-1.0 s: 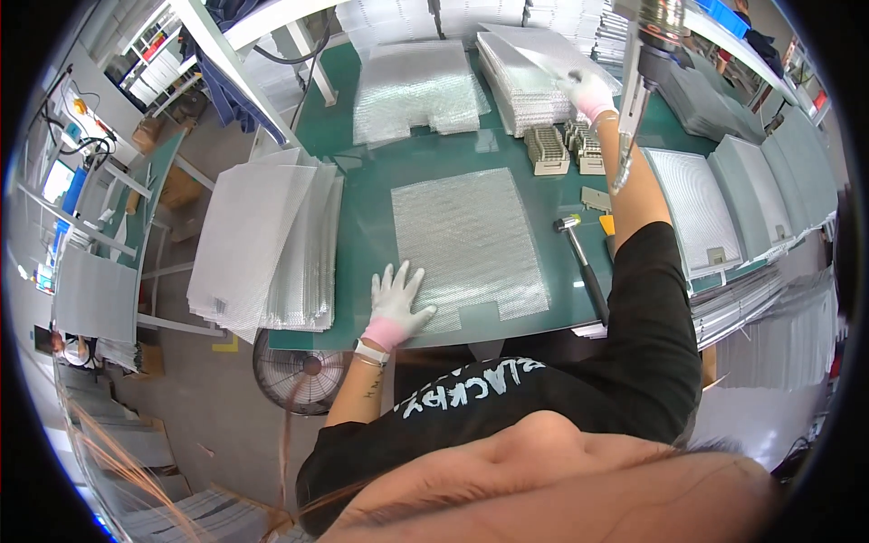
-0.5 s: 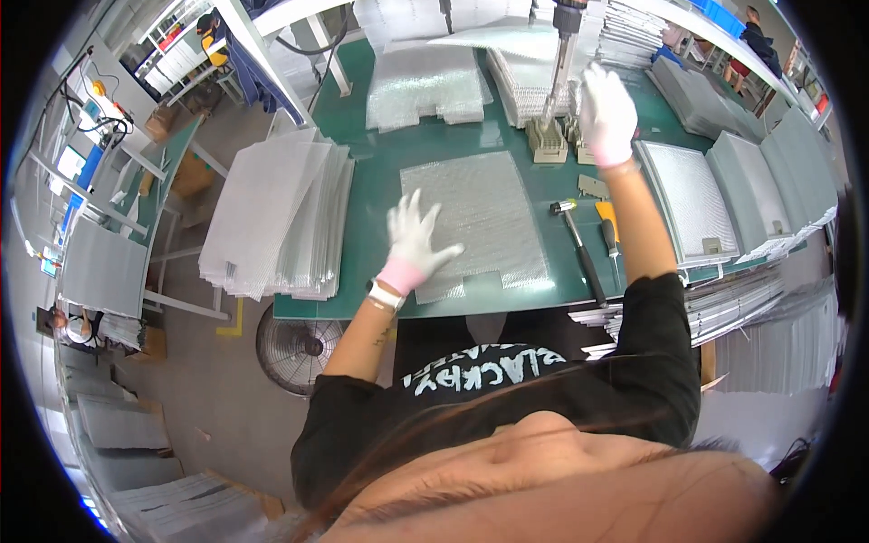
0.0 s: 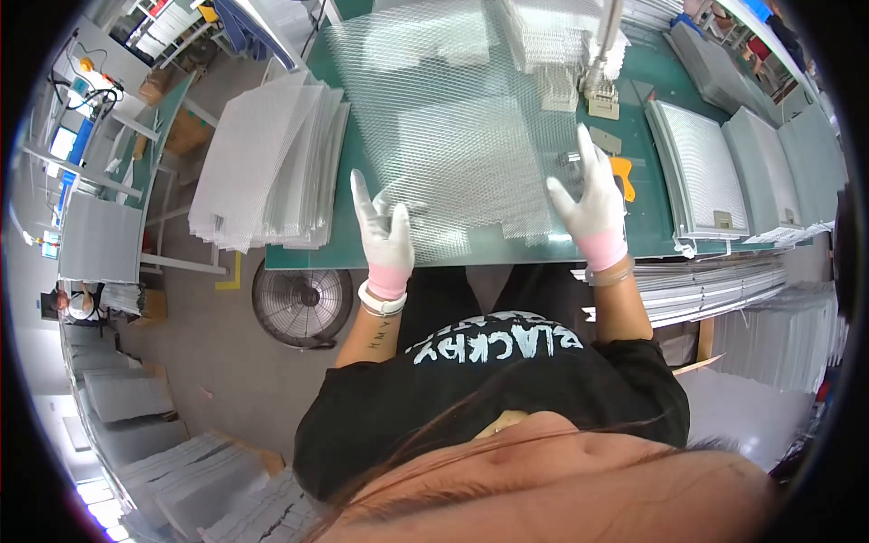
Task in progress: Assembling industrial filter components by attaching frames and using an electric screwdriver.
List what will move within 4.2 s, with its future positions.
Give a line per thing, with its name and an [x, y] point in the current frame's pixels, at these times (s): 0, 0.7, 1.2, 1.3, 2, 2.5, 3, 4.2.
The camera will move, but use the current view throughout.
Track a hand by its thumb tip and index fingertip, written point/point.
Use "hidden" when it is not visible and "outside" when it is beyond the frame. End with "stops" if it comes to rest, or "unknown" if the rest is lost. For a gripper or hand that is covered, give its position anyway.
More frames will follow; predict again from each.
silver notched mesh sheet: [441, 136] [469, 167] [473, 173] [473, 193] [474, 204] [471, 206] [469, 209] [488, 207]
grey-green latch plate: [606, 140] [606, 140] [604, 138] [603, 138] [483, 299] [482, 292] [478, 291] [511, 294]
left hand: [406, 203]/[372, 169] [446, 211]/[417, 179] [439, 220]/[427, 176] [439, 240]/[429, 192] [449, 281]/[461, 285] [448, 283]/[459, 285] [468, 287]/[476, 290] [514, 266]/[529, 230]
right hand: [552, 182]/[580, 131] [525, 192]/[538, 160] [579, 147]/[588, 136] [600, 149]/[616, 136] [487, 299]/[482, 300] [486, 288]/[484, 291] [496, 279]/[491, 284] [521, 288]/[505, 291]

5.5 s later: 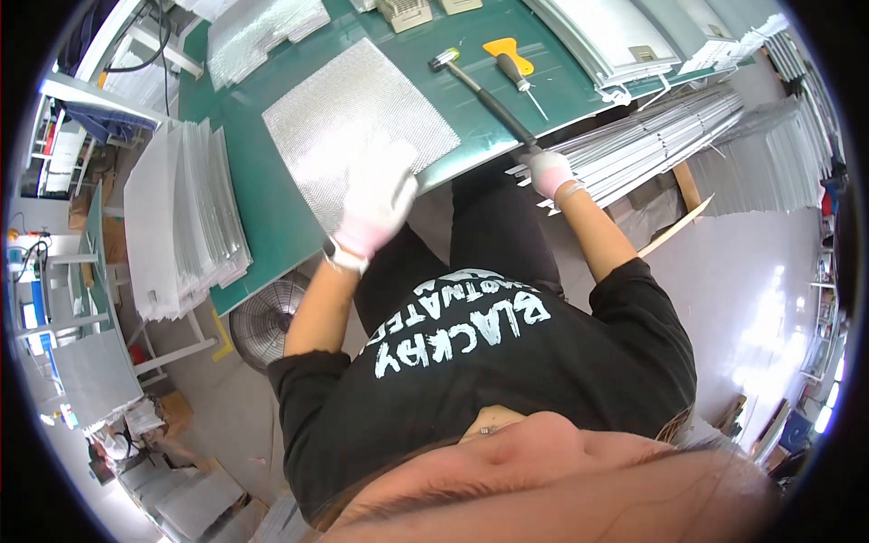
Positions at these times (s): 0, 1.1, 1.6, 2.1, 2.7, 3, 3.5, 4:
silver notched mesh sheet: [356, 129] [350, 131] [350, 131] [335, 133] [311, 113] [311, 119] [326, 121] [308, 119]
grey-green latch plate: hidden [380, 183] [380, 183] [343, 198] [329, 163] [334, 165] [354, 162] [348, 173]
long aluminum frame strip: hidden [444, 240] [522, 247] [487, 243] [477, 230] [481, 229] [497, 200] [492, 208]
left hand: [413, 186]/[418, 159] [199, 347]/[224, 316] [347, 259]/[324, 246] [422, 179]/[413, 160] [381, 114]/[384, 107] [387, 114]/[393, 107] [339, 200]/[331, 183] [293, 226]/[272, 206]
right hand: [522, 172]/[516, 162] [631, 129]/[600, 121] [465, 51]/[457, 61] [451, 189]/[447, 147] [445, 178]/[436, 149] [435, 162]/[425, 134] [407, 110]/[410, 108] [427, 111]/[422, 106]

